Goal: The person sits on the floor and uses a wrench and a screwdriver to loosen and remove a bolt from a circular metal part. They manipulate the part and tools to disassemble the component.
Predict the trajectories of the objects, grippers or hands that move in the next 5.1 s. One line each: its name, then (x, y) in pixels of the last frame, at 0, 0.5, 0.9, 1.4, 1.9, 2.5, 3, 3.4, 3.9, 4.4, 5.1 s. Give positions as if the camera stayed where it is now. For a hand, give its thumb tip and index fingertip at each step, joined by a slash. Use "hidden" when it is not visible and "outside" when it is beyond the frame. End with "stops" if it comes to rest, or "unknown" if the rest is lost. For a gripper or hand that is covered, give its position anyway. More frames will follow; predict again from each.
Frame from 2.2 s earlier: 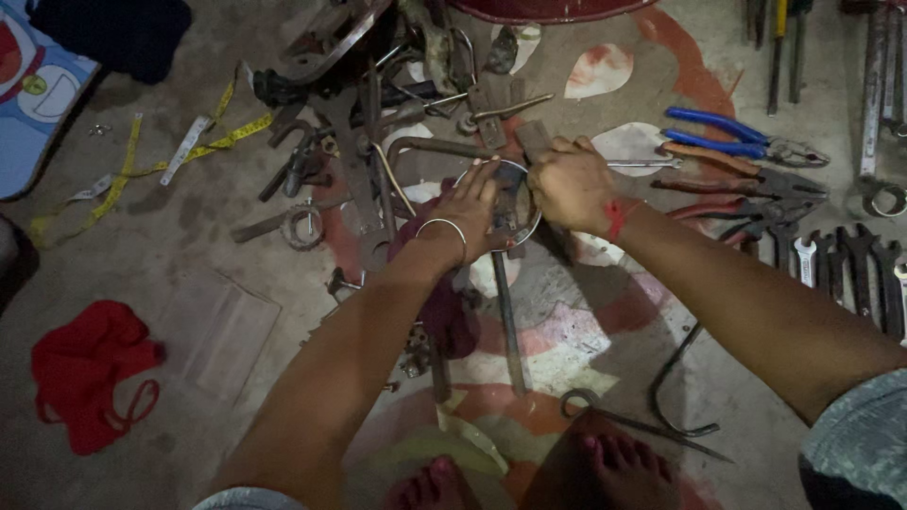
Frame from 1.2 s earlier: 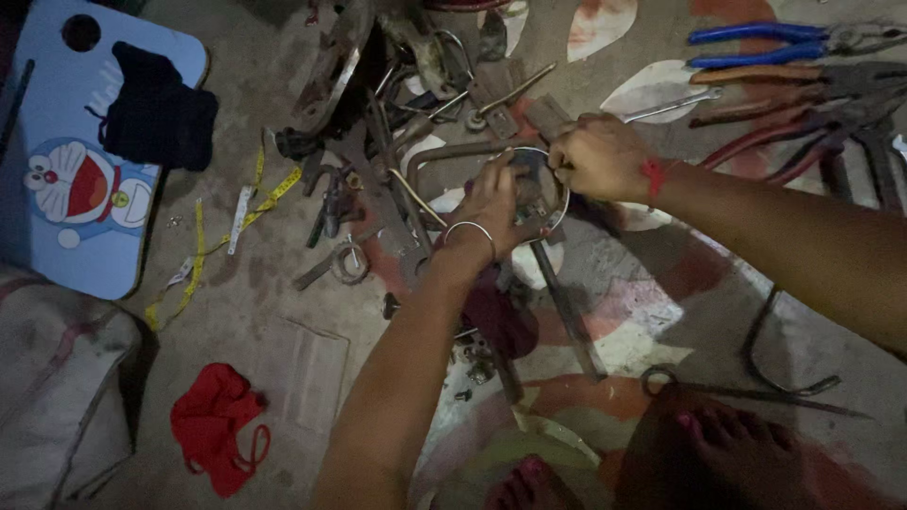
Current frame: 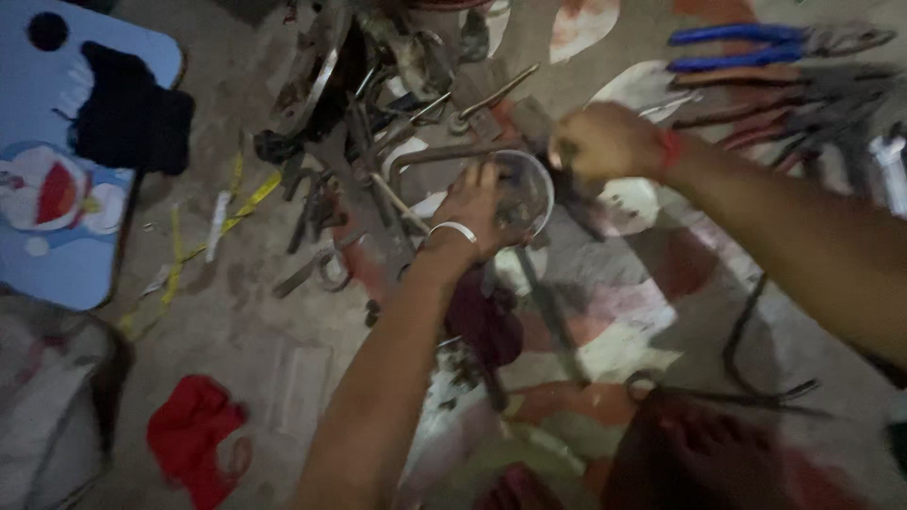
round black metal horn with silver rim: (510, 197) (505, 189) (509, 191) (514, 192) (512, 192) (515, 199) (516, 202) (512, 201) (533, 208) stops
small silver open-ended wrench: (663, 106) (627, 113) (599, 119) (571, 202) (555, 206) (559, 194) (557, 197) (557, 198) (576, 198) (595, 199) (585, 200)
left hand: (524, 245)/(495, 171) (528, 237)/(500, 160) (530, 237)/(501, 163) (533, 237)/(507, 163) (533, 237)/(506, 161) (555, 226)/(501, 186) (554, 230)/(504, 181) (538, 239)/(514, 173) (540, 267)/(551, 197) (546, 257)/(526, 175) (545, 256)/(530, 170)
right hand: (573, 167)/(559, 161) (633, 136)/(627, 109) (608, 132)/(597, 111) (581, 204)/(573, 198) (581, 205)/(565, 206) (589, 194)/(583, 194) (586, 187)/(569, 189) (590, 188)/(563, 194) (615, 249)/(609, 253) (617, 206)/(608, 203) (605, 202)/(599, 199)

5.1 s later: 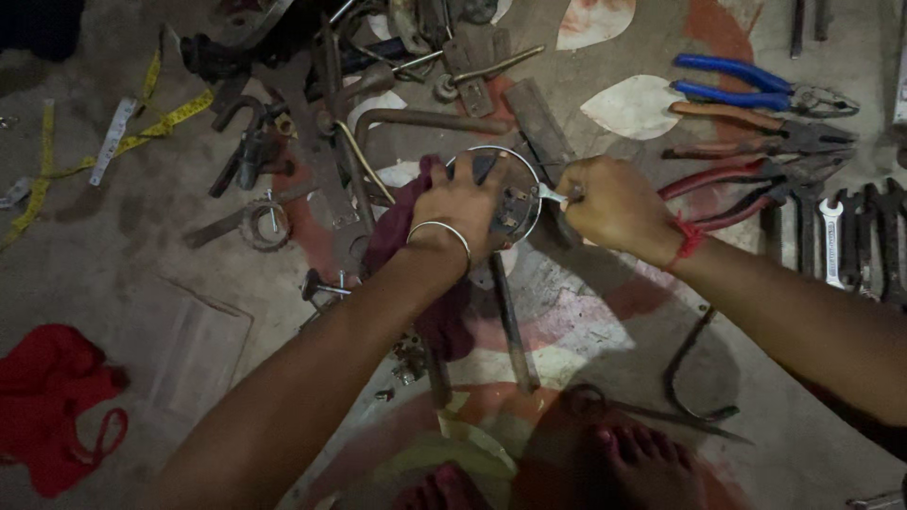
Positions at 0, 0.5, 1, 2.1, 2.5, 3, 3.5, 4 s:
small silver open-ended wrench: (563, 200) (561, 210) (573, 198) (567, 191) (574, 193) (575, 190) (570, 201) (573, 184)
left hand: (503, 249)/(505, 156) (467, 228)/(520, 172) (492, 246)/(514, 179) (507, 250)/(501, 175) (507, 211)/(507, 165) (519, 250)/(499, 179) (483, 263)/(521, 174) (520, 248)/(505, 174)
right hand: (570, 205)/(563, 200) (575, 210)/(560, 206) (593, 204)/(576, 197) (571, 198)/(571, 193) (581, 199)/(579, 192) (586, 195)/(572, 188) (601, 197)/(567, 198) (583, 187)/(575, 182)

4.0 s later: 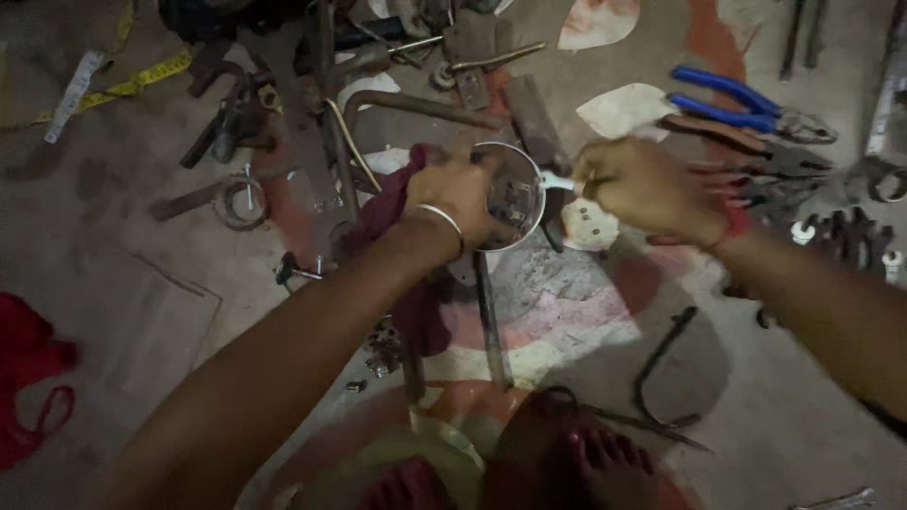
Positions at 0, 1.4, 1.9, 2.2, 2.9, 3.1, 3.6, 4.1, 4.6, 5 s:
small silver open-ended wrench: (570, 184) (575, 178) (587, 180) (579, 195) (571, 187) (572, 187) (578, 184) (593, 174) (578, 194) (575, 185)
left hand: (512, 243)/(502, 168) (516, 231)/(527, 163) (500, 255)/(513, 170) (516, 247)/(513, 166) (521, 248)/(506, 171) (522, 248)/(508, 176) (512, 243)/(522, 173) (519, 242)/(516, 185) (515, 243)/(517, 165) (515, 248)/(520, 175)
right hand: (580, 187)/(571, 182) (606, 179)/(576, 171) (604, 184)/(608, 183) (586, 201)/(589, 202) (581, 187)/(579, 184) (577, 188)/(578, 185) (612, 189)/(586, 182) (606, 177)/(602, 171) (583, 196)/(587, 199) (597, 187)/(579, 181)

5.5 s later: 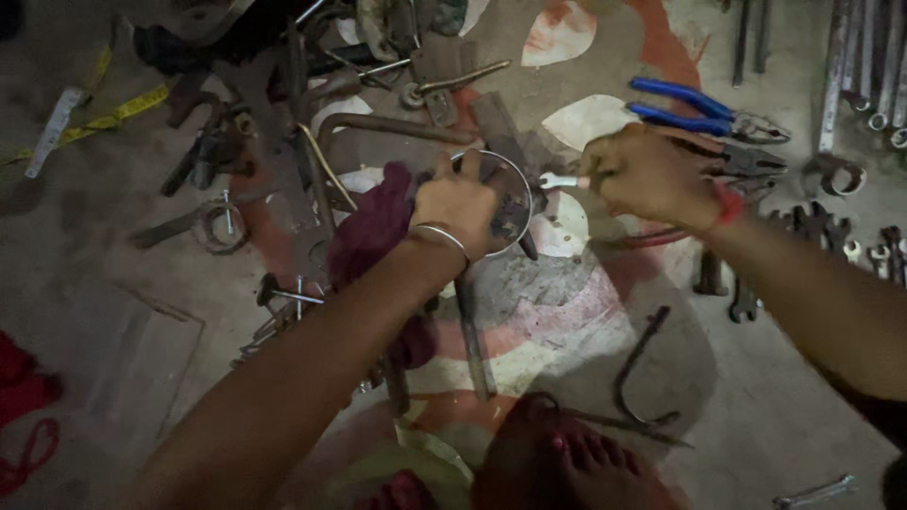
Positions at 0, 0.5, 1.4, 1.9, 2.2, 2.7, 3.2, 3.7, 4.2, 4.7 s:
small silver open-ended wrench: (572, 181) (554, 199) (561, 192) (551, 203) (555, 197) (571, 165) (553, 198) (555, 196) (564, 175) (554, 194)
right hand: (586, 186)/(575, 183) (562, 201)/(563, 205) (574, 196)/(571, 192) (563, 210)/(559, 213) (568, 198)/(561, 195) (588, 178)/(582, 168) (565, 200)/(566, 205) (565, 193)/(563, 196) (575, 186)/(579, 182) (568, 197)/(564, 193)

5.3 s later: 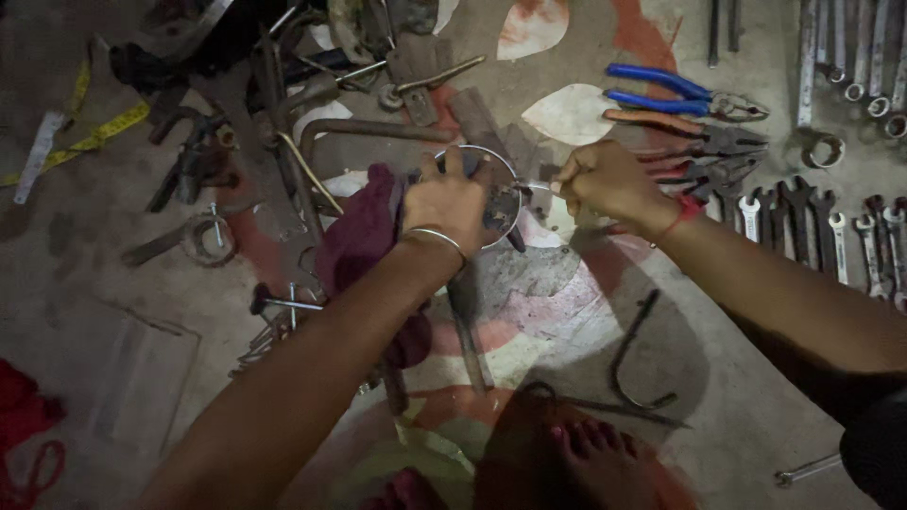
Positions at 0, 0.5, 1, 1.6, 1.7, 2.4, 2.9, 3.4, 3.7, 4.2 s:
small silver open-ended wrench: (547, 187) (545, 187) (543, 184) (541, 181) (541, 180) (542, 174) (544, 171) (546, 169) (541, 166) hidden
left hand: (492, 239)/(483, 168) (496, 237)/(483, 160) (496, 240)/(491, 161) (493, 237)/(483, 159) (492, 238)/(483, 160) (493, 232)/(484, 155) (493, 233)/(486, 148) (495, 229)/(490, 154) (497, 227)/(490, 150) (503, 223)/(471, 167)
right hand: (560, 188)/(562, 192) (555, 188)/(561, 193) (562, 178)/(560, 166) (553, 180)/(559, 188) (556, 177)/(556, 177) (553, 175)/(561, 179) (544, 162)/(543, 153) (563, 169)/(562, 173) (561, 169)/(559, 167) (558, 170)/(553, 151)

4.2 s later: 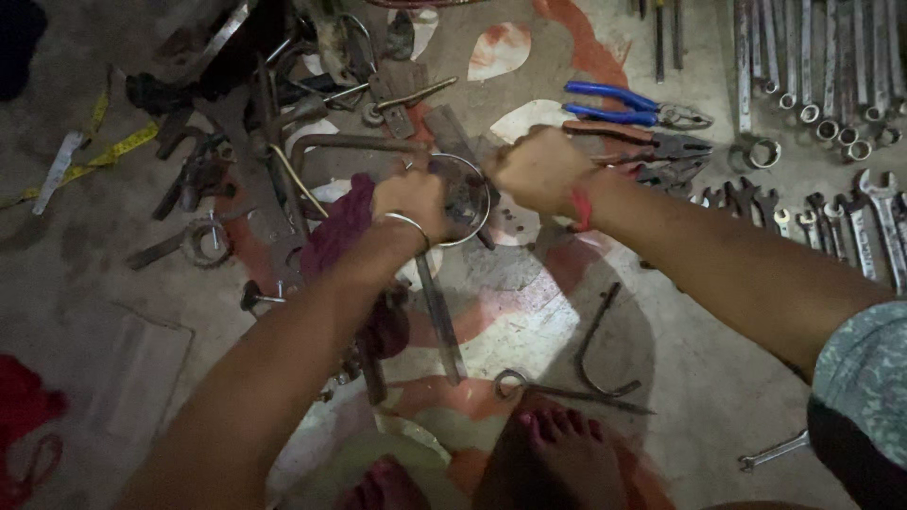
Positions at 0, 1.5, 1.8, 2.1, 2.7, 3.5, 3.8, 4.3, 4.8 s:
round black metal horn with silver rim: (445, 200) hidden hidden hidden (94, 147) (288, 186) (296, 182) (293, 182) (286, 185)

